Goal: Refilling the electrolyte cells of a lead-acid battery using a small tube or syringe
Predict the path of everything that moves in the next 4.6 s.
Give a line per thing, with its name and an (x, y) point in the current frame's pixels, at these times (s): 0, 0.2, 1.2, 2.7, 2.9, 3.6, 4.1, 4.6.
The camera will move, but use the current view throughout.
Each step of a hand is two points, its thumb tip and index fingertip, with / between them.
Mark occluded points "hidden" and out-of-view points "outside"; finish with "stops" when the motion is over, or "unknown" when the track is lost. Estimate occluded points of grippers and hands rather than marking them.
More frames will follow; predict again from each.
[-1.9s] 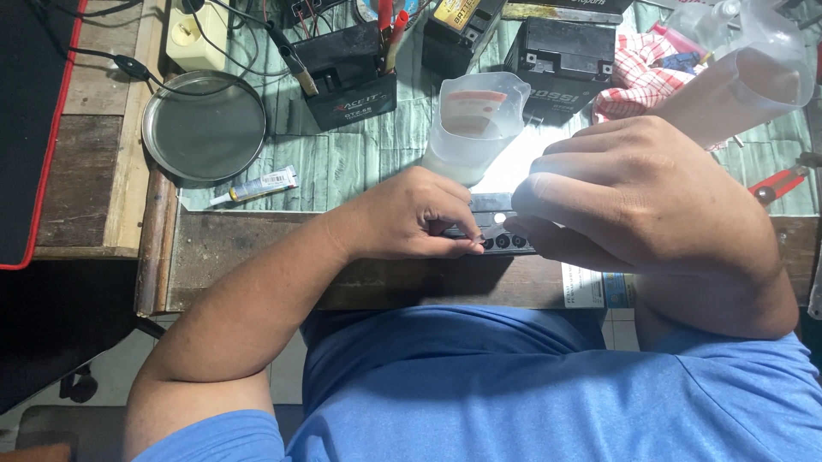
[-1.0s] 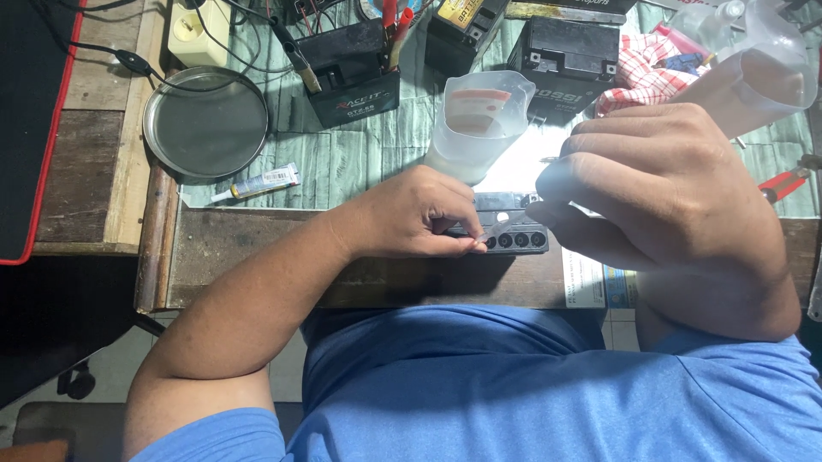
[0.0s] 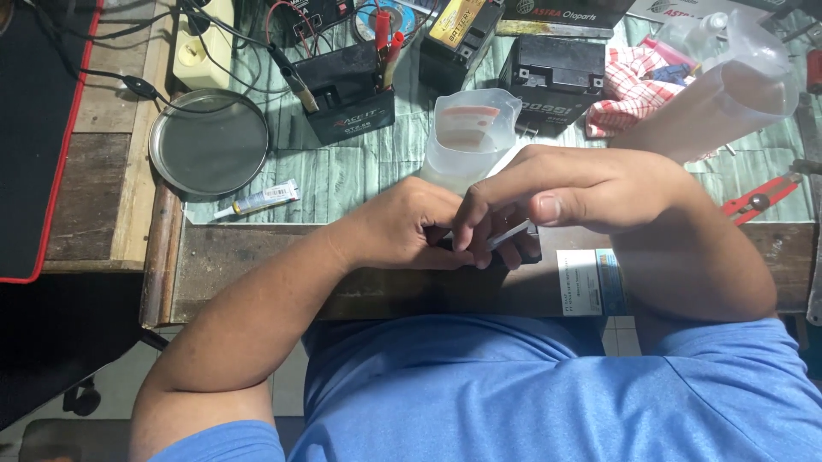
thin clear syringe with white plunger: (501, 239) (511, 232) (585, 62) (538, 103) (573, 77) (515, 215) (495, 230) (486, 232)
left hand: (478, 262)/(459, 255) (476, 260)/(468, 243) (408, 129)/(417, 169) (411, 134)/(416, 172) (411, 135)/(415, 172) (417, 139)/(420, 174) (423, 169)/(419, 194) (474, 259)/(476, 237)
right hand: (541, 209)/(466, 249) (568, 190)/(479, 231) outside/(578, 72) (581, 101)/(567, 69) (631, 60)/(623, 42) (524, 227)/(522, 211) (503, 242)/(498, 229) (496, 240)/(487, 230)

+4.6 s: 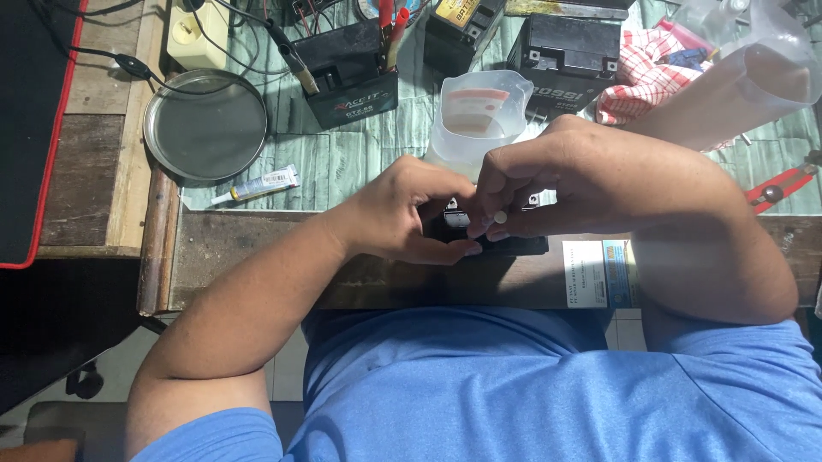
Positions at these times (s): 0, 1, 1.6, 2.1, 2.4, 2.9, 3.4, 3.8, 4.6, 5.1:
right hand: (501, 230)/(492, 219) (487, 240)/(487, 227) (490, 248)/(472, 231) (493, 237)/(503, 213) (489, 238)/(503, 220) (494, 226)/(545, 215) (533, 203)/(558, 206) (519, 213)/(539, 203) (492, 231)/(495, 223) (492, 241)/(515, 222)

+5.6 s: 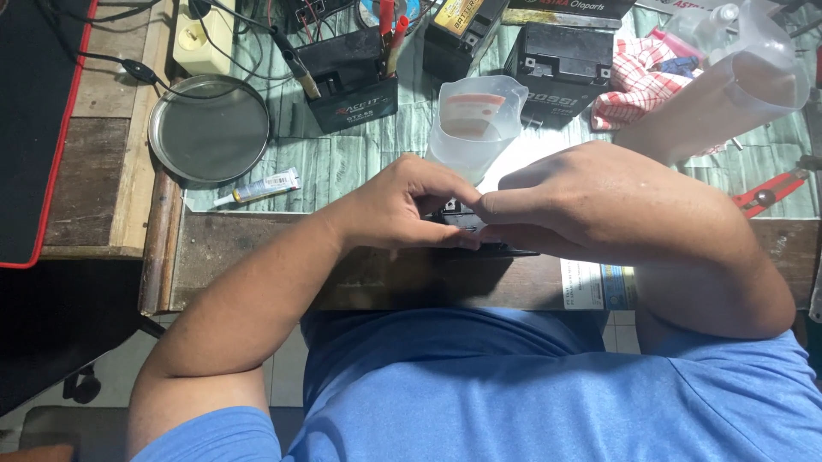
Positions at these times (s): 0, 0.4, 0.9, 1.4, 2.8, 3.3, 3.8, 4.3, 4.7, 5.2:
thin clear syringe with white plunger: (483, 226) (486, 225) (488, 223) (490, 222) (500, 218) (505, 214) (507, 214) (498, 225) (498, 223) (530, 206)
left hand: (471, 239)/(489, 215) (461, 229)/(483, 225) (472, 234)/(482, 229) (475, 238)/(484, 229) (474, 236)/(486, 230) (475, 238)/(486, 229) (474, 239)/(484, 230) (477, 245)/(450, 215) (470, 245)/(437, 214) (409, 165)/(415, 185)
right hand: (494, 240)/(491, 220) (485, 236)/(494, 215) (496, 230)/(529, 219) (503, 223)/(530, 217) (524, 202)/(531, 189) (534, 199)/(536, 185) (533, 189)/(541, 186) (530, 199)/(460, 219) (524, 197)/(464, 208) (564, 181)/(490, 185)

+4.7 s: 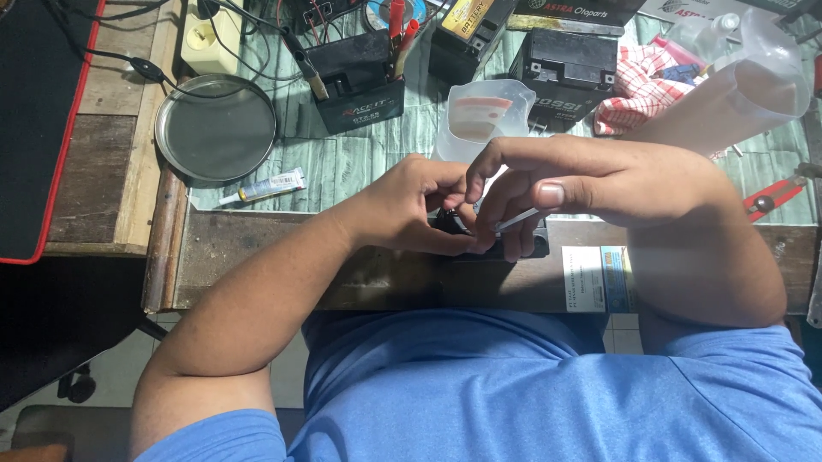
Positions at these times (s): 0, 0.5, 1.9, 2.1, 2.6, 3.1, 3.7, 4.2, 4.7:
thin clear syringe with white plunger: (509, 223) (540, 207) (521, 115) (519, 115) (617, 71) (549, 232) (501, 229) (512, 230) (510, 231)
left hand: (477, 246)/(445, 215) (418, 165)/(422, 185) (419, 159)/(418, 178) (420, 158)/(418, 176) (424, 162)/(420, 177) (434, 174)/(417, 180) (443, 186)/(421, 188) (453, 206)/(436, 201) (475, 245)/(493, 236)
right hand: (536, 197)/(474, 208) (577, 182)/(500, 185) (572, 74)/(561, 55) (564, 77)/(570, 56) (700, 55)/(691, 61) (546, 252)/(526, 238) (510, 251)/(486, 238) (529, 256)/(505, 238) (525, 250)/(499, 235)

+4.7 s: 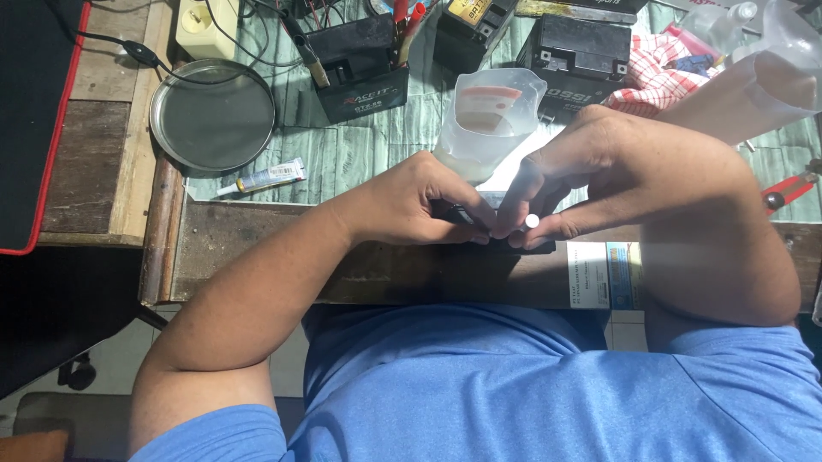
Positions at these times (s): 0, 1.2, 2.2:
thin clear syringe with white plunger: (519, 226) (495, 220) (493, 217)
left hand: (482, 240)/(501, 231) (477, 241)/(477, 232) (480, 244)/(471, 216)
right hand: (536, 247)/(509, 230) (489, 231)/(488, 209) (496, 224)/(534, 212)

